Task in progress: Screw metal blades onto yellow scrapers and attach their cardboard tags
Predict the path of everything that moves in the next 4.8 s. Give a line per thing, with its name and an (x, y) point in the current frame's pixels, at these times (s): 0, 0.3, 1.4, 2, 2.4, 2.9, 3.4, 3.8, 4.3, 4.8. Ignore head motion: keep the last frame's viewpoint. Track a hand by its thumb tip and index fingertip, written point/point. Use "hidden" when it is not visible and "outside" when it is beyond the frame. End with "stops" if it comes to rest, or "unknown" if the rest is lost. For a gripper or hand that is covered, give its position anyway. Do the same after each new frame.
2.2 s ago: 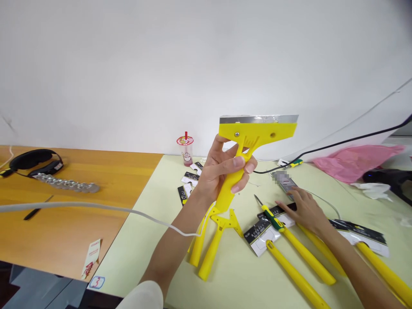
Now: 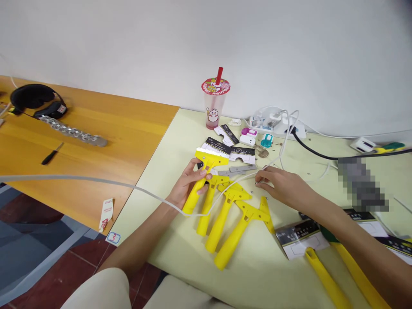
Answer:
yellow scraper with metal blade: (204, 175) (203, 176) (235, 189) (236, 193) (238, 194) (238, 200) (236, 201) (241, 199) (239, 197) (243, 198)
small metal screw: hidden (256, 181) (285, 183) (294, 173) hidden hidden hidden hidden (303, 188) (285, 194)
left hand: (207, 173)/(201, 162) (208, 174)/(202, 161) (245, 186)/(233, 167) (245, 192)/(234, 168) (245, 196)/(234, 174) (246, 202)/(233, 176) (243, 204)/(232, 175) (250, 202)/(235, 178) (247, 197)/(234, 177) (253, 201)/(240, 180)
right hand: (258, 182)/(259, 185) (260, 181)/(260, 186) (289, 187)/(279, 186) (306, 175)/(296, 173) (319, 184)/(319, 183) (324, 186)/(324, 185) (325, 185)/(324, 185) (320, 186)/(321, 187) (305, 188)/(303, 188) (296, 198)/(284, 197)

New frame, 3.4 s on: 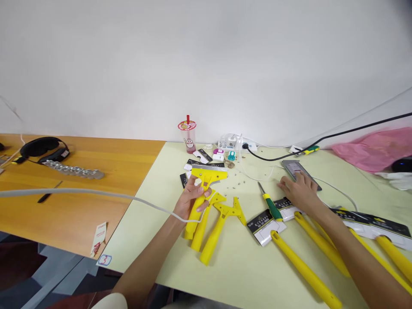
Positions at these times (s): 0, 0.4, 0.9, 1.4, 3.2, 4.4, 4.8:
yellow scraper with metal blade: (202, 191) (207, 190) (208, 191) (211, 193) (203, 190) (213, 197) (213, 199)
green and yellow screwdriver: (271, 205) (271, 205) (271, 205) hidden (267, 199) (261, 185) (261, 186)
small metal screw: hidden hidden (262, 186) (234, 183) hidden hidden hidden
left hand: (204, 190)/(199, 176) (210, 189)/(203, 179) (211, 189)/(204, 180) (216, 192)/(210, 183) (204, 188)/(199, 174) (217, 193)/(210, 183) (219, 194)/(211, 184)
right hand: (280, 182)/(282, 184) (275, 183)/(278, 185) (262, 184)/(263, 186) (240, 183)/(235, 185) (270, 204)/(275, 203) (268, 190)/(256, 182) (266, 191)/(256, 184)

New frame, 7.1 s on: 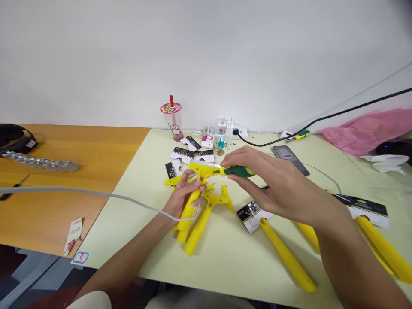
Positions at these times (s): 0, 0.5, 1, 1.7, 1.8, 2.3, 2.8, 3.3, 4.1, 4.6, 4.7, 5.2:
green and yellow screwdriver: (237, 171) (239, 168) (240, 168) (236, 171) (237, 168) (231, 171) (234, 169) (231, 169) (231, 170) (228, 172) stops
right hand: (236, 179)/(221, 168) (238, 176)/(223, 164) (239, 179)/(223, 168) (230, 177)/(222, 167) (229, 175)/(223, 163) (228, 177)/(216, 168) (229, 177)/(217, 165) (229, 177)/(216, 164) (230, 176)/(217, 167) (230, 176)/(216, 167) (225, 176)/(219, 170) (226, 177)/(216, 170)

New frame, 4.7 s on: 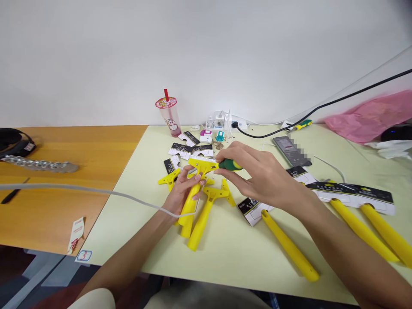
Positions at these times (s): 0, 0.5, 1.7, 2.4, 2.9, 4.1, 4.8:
green and yellow screwdriver: (227, 165) (224, 165) (238, 164) (229, 163) (230, 166) (230, 172) (226, 173)
left hand: (202, 177)/(193, 168) (201, 177)/(192, 167) (203, 178)/(192, 169) (198, 173)/(187, 166) (195, 172)/(185, 164) (195, 172)/(185, 164) (201, 177)/(190, 167)
right hand: (223, 169)/(216, 163) (224, 170)/(213, 162) (215, 161)/(236, 159) (223, 165)/(228, 158) (225, 167)/(231, 163) (224, 175)/(228, 169) (219, 176)/(223, 171)

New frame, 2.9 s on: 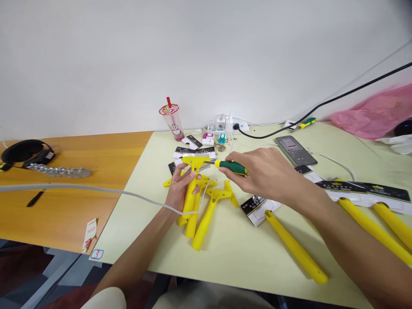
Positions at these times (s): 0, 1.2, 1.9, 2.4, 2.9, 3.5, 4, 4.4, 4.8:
green and yellow screwdriver: (230, 167) (228, 172) stops
right hand: (224, 167)/(231, 164) (222, 174)/(227, 170) (218, 176)/(222, 171) (218, 176)/(224, 171) (220, 175)/(226, 172) (219, 175)/(225, 173) (218, 169)/(227, 165) (220, 174)/(224, 168) (220, 174)/(226, 169)

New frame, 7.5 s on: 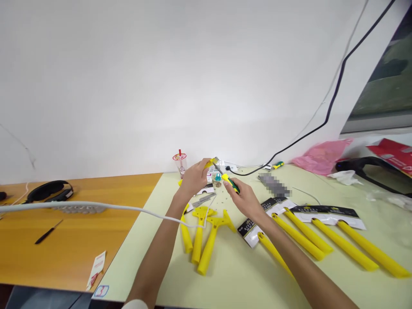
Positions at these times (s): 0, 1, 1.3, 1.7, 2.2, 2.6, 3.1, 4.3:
yellow scraper with metal blade: (209, 165) (200, 171) (196, 160) (195, 158) (200, 159) (198, 158) (194, 163) (222, 173)
green and yellow screwdriver: (230, 182) (222, 186) (219, 170) (227, 166) (236, 170) (235, 169) (240, 164) (254, 150)
left hand: (206, 170)/(213, 161) (203, 171)/(208, 166) (197, 162)/(202, 156) (200, 160)/(202, 158) (207, 161)/(207, 157) (204, 160)/(205, 154) (200, 155)/(199, 152) (199, 179)/(197, 179)
right hand: (221, 182)/(227, 190) (214, 186)/(219, 192) (212, 171)/(218, 175) (217, 167)/(220, 168) (226, 171)/(226, 169) (224, 169)/(224, 169) (229, 161)/(229, 161) (230, 157)/(247, 159)

